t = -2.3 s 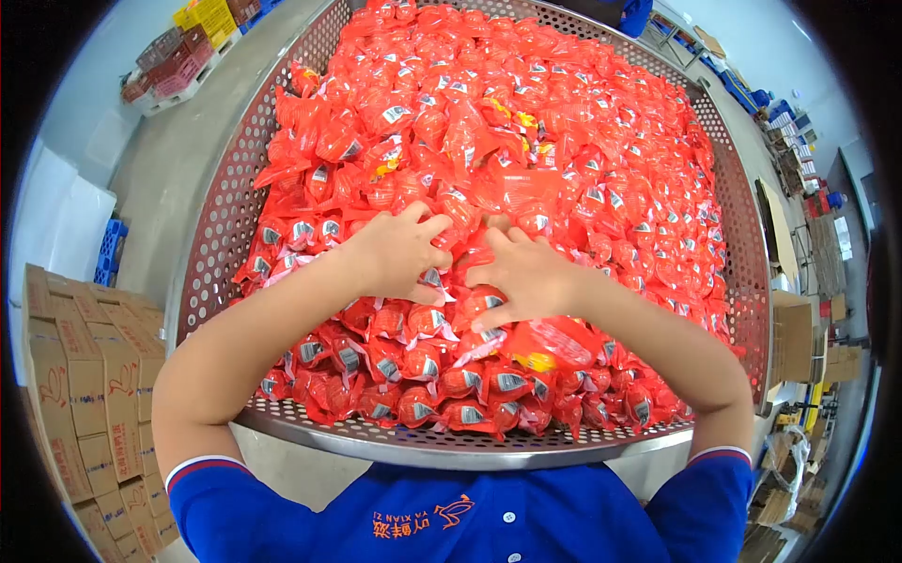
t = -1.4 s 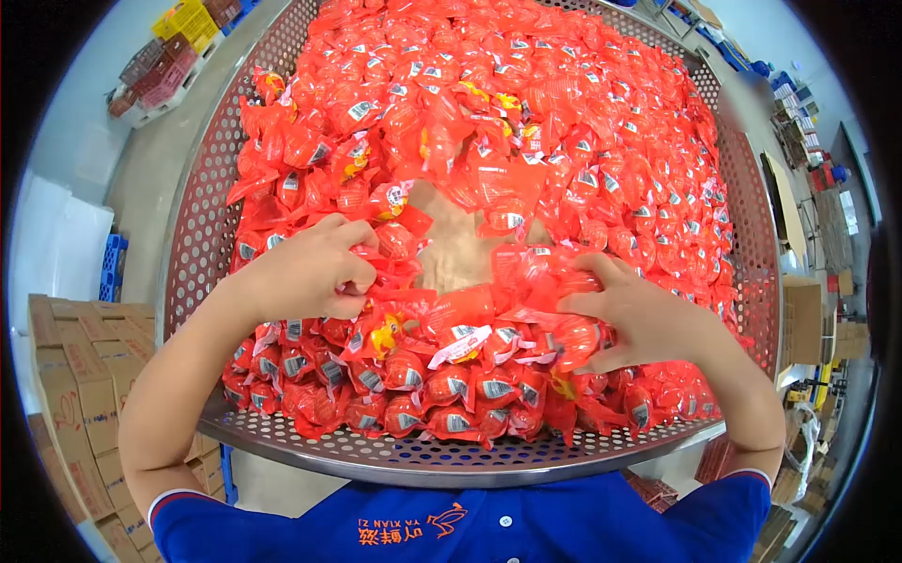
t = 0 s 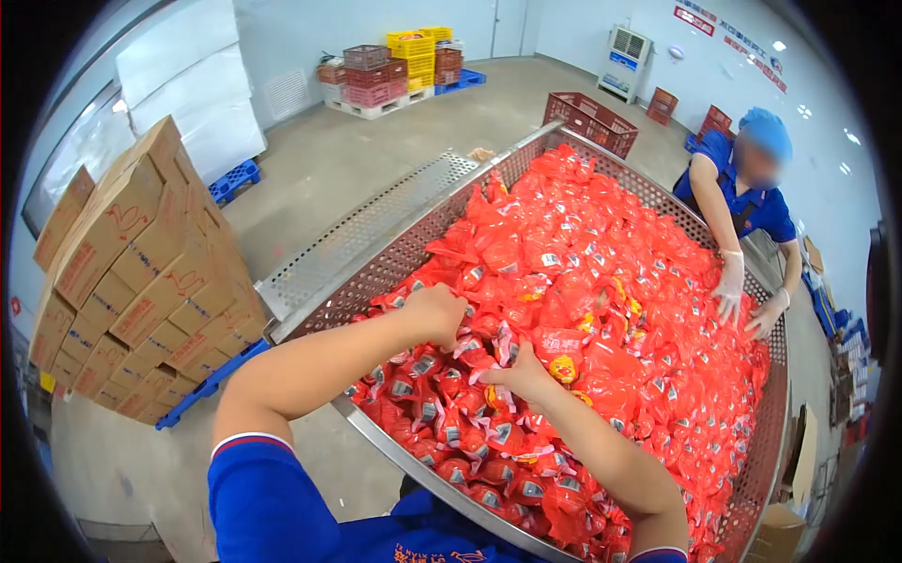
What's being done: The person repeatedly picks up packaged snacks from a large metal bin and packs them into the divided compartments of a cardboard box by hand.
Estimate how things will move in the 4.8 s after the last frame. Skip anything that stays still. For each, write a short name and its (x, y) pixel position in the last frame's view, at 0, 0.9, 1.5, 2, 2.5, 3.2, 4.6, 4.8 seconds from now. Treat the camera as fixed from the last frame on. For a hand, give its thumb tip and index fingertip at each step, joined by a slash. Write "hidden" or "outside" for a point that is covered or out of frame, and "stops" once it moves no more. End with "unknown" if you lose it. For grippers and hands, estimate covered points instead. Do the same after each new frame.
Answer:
left hand: (447, 352)/(454, 310) (447, 342)/(455, 289) (491, 377)/(499, 363) (496, 368)/(509, 335) (440, 364)/(428, 299) (445, 373)/(430, 309) (489, 466)/(540, 460) (541, 426)/(568, 411)
right hand: (476, 375)/(515, 338) (463, 329)/(475, 324) (524, 356)/(540, 334) (579, 444)/(591, 384) (548, 501)/(561, 440) (553, 511)/(563, 451) (567, 537)/(585, 470) (577, 489)/(592, 430)

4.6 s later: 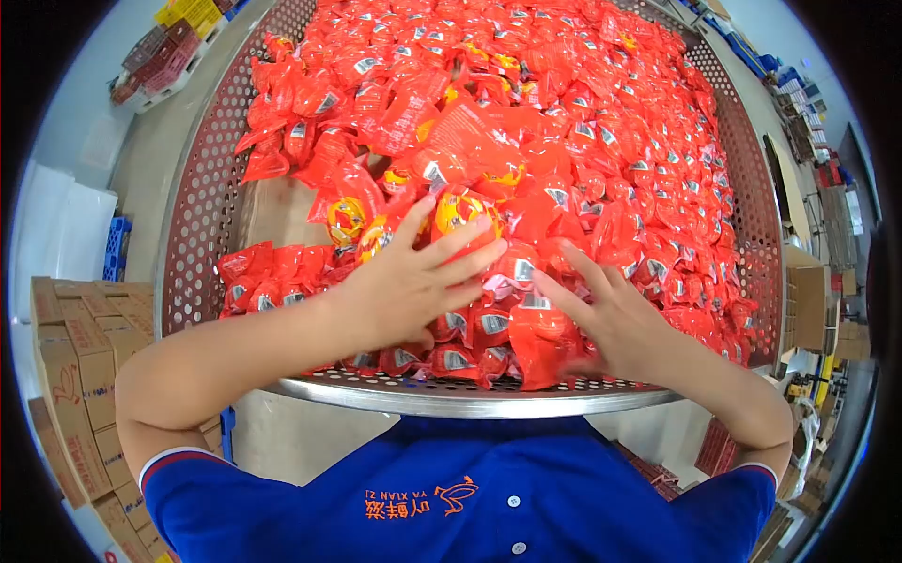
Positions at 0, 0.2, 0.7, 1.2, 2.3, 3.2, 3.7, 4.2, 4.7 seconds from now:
left hand: (425, 328)/(476, 290) (454, 248)/(473, 211) (220, 114)/(224, 95) (196, 130)/(201, 116) (340, 197)/(343, 170) (459, 253)/(481, 181) (476, 273)/(512, 223) (524, 345)/(553, 275) (525, 319)/(555, 260)
right hand: (570, 367)/(538, 276) (549, 300)/(519, 220) (275, 342)/(258, 297) (245, 350)/(241, 307) (581, 252)/(549, 196) (602, 336)/(565, 298) (612, 286)/(611, 225) (595, 266)/(576, 225) (560, 241)/(552, 229)

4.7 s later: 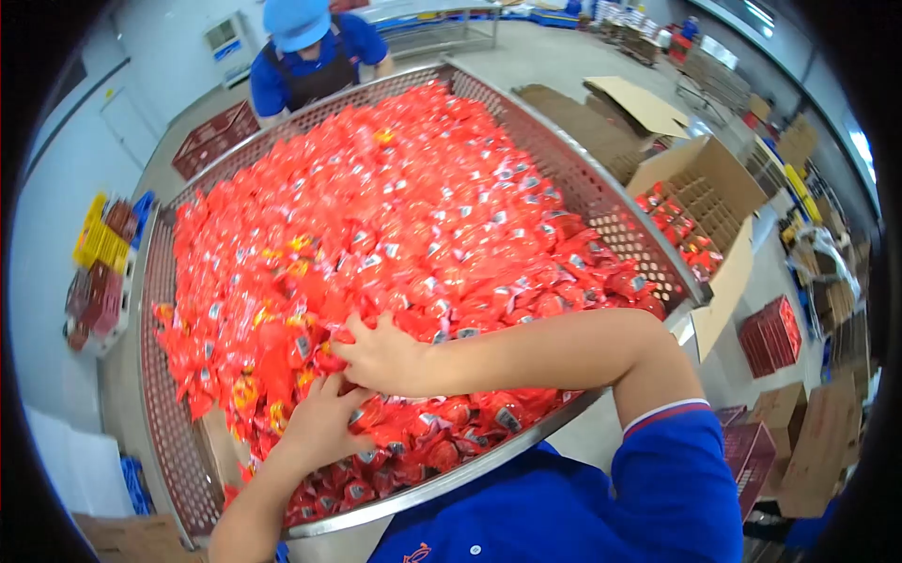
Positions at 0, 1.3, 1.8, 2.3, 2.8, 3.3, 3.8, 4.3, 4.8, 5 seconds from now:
bunch of red snack packets: hidden (409, 253) (419, 241) (724, 147) (722, 229) (702, 240) hidden hidden hidden hidden
red snack packet: hidden hidden hidden hidden hidden (685, 216) (672, 188) (669, 185) stops
red snack packet: hidden hidden hidden hidden hidden (671, 227) (669, 185) (672, 194) (674, 203) (674, 203)
red snack packet: hidden hidden hidden hidden hidden hidden (722, 209) (722, 209) (708, 216) (697, 224)
left hand: (369, 445)/(370, 392) (302, 352)/(291, 301) (375, 224)/(400, 219) (714, 96)/(696, 105) (734, 213)/(721, 212) (691, 237)/(679, 216) (694, 198)/(681, 190) (702, 200)/(691, 199) (718, 237)/(713, 227) (709, 251)/(704, 231)
right hand: (368, 376)/(362, 369) (446, 267)/(447, 212) (450, 196)/(435, 189) (775, 145)/(751, 135) (734, 214)/(723, 214) (716, 221)/(705, 210) (688, 171)/(686, 164) (683, 177)/(680, 179) (726, 239)/(717, 219) (714, 242)/(706, 225)

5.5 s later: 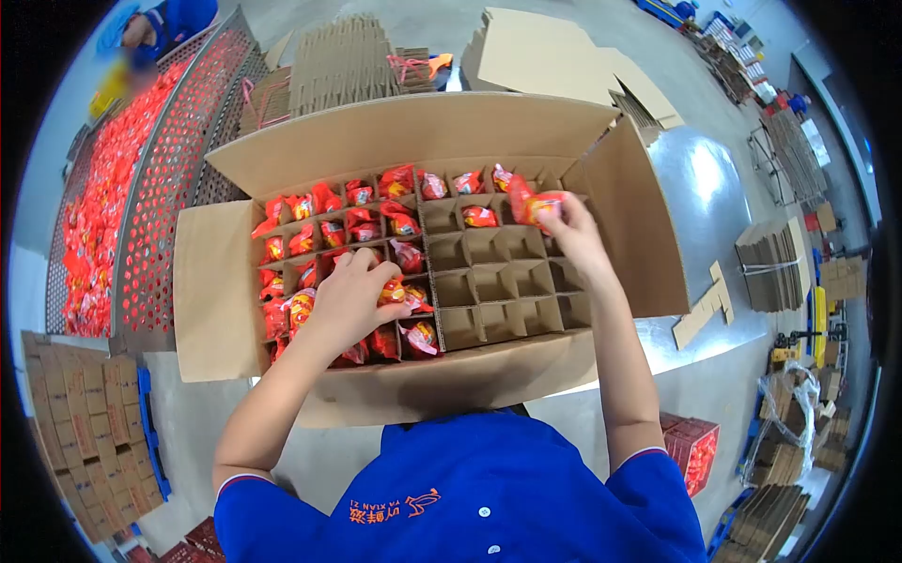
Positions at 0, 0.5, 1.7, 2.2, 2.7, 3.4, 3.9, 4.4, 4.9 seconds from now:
red snack packet: (536, 205) hidden (518, 208) (518, 208) (518, 208) hidden hidden hidden hidden
red snack packet: (402, 294) (359, 246) (437, 219) (437, 219) hidden hidden hidden hidden hidden
red snack packet: (299, 310) (299, 310) (313, 331) (540, 158) (522, 177) hidden hidden hidden hidden
left hand: (402, 314)/(393, 277) (355, 248)/(345, 236) (282, 361)/(281, 354) (301, 349)/(298, 338) (316, 355)/(311, 351) (195, 432)/(188, 423) (98, 424)/(91, 420) (64, 308)/(61, 296) (82, 292)/(83, 274)
right hand: (538, 211)/(543, 199) (517, 211)/(517, 195) (304, 333)/(309, 296) (545, 159)/(572, 143) (531, 179)/(534, 160) (415, 136)/(419, 113) (58, 345)/(49, 327) (91, 267)/(86, 258) (94, 291)/(86, 268)

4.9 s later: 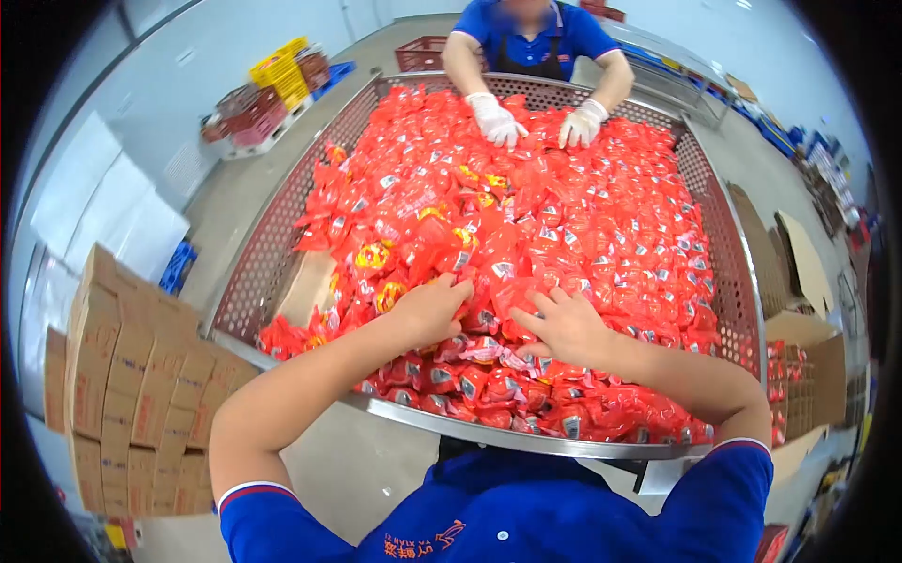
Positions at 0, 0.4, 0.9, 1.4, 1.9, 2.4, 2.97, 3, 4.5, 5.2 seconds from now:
bunch of red snack packets: hidden hidden hidden hidden (476, 225) (491, 225) (652, 287) (652, 280) (795, 386) hidden
red snack packet: hidden hidden hidden (433, 253) (445, 258) (387, 190) (476, 249) (480, 254) (786, 448) (789, 405)
left hand: (454, 328)/(463, 298) (417, 226)/(420, 213) (395, 297)/(423, 221) (421, 286)/(440, 236) (455, 293)/(439, 230) (403, 207)/(403, 194) (448, 273)/(459, 223) (453, 273)/(465, 223) (778, 454)/(785, 432) (780, 413)/(781, 393)
right hand: (524, 347)/(517, 301) (484, 236)/(504, 226) (416, 304)/(424, 242) (466, 297)/(460, 244) (460, 277)/(457, 239) (505, 256)/(512, 213) (668, 311)/(671, 282) (670, 313)/(673, 285) (782, 407)/(792, 386) (819, 360)/(827, 351)

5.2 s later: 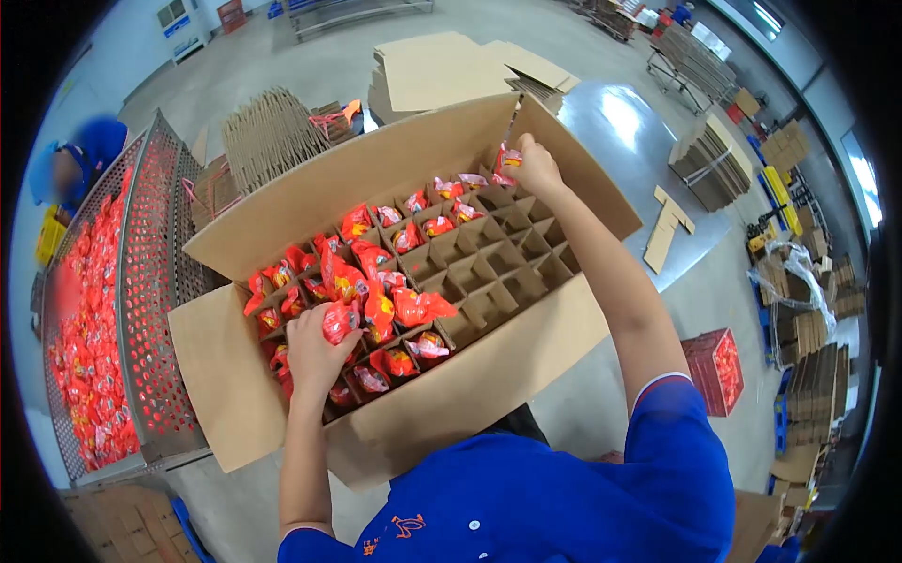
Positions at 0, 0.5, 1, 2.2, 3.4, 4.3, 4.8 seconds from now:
red snack packet: (507, 163) (484, 165) (496, 176) stops
red snack packet: (340, 322) (437, 254) (460, 239) (463, 255) (518, 189) stops
red snack packet: (420, 305) (420, 305) (420, 305) (420, 305) (407, 308) (453, 228) (452, 253)
red snack packet: (378, 305) (378, 305) (378, 305) (378, 305) (372, 293) (428, 255) hidden
left hand: (357, 332)/(331, 306) (461, 238)/(445, 232) (482, 223)/(465, 221) (451, 256)/(464, 241) (346, 308)/(355, 268) (430, 258)/(415, 255) (437, 269)/(426, 261)
right hand: (500, 168)/(519, 144) (491, 161)/(489, 158) (488, 197)/(479, 194) (482, 286)/(476, 243) (422, 327)/(408, 293) (454, 235)/(451, 205) (465, 252)/(463, 251)

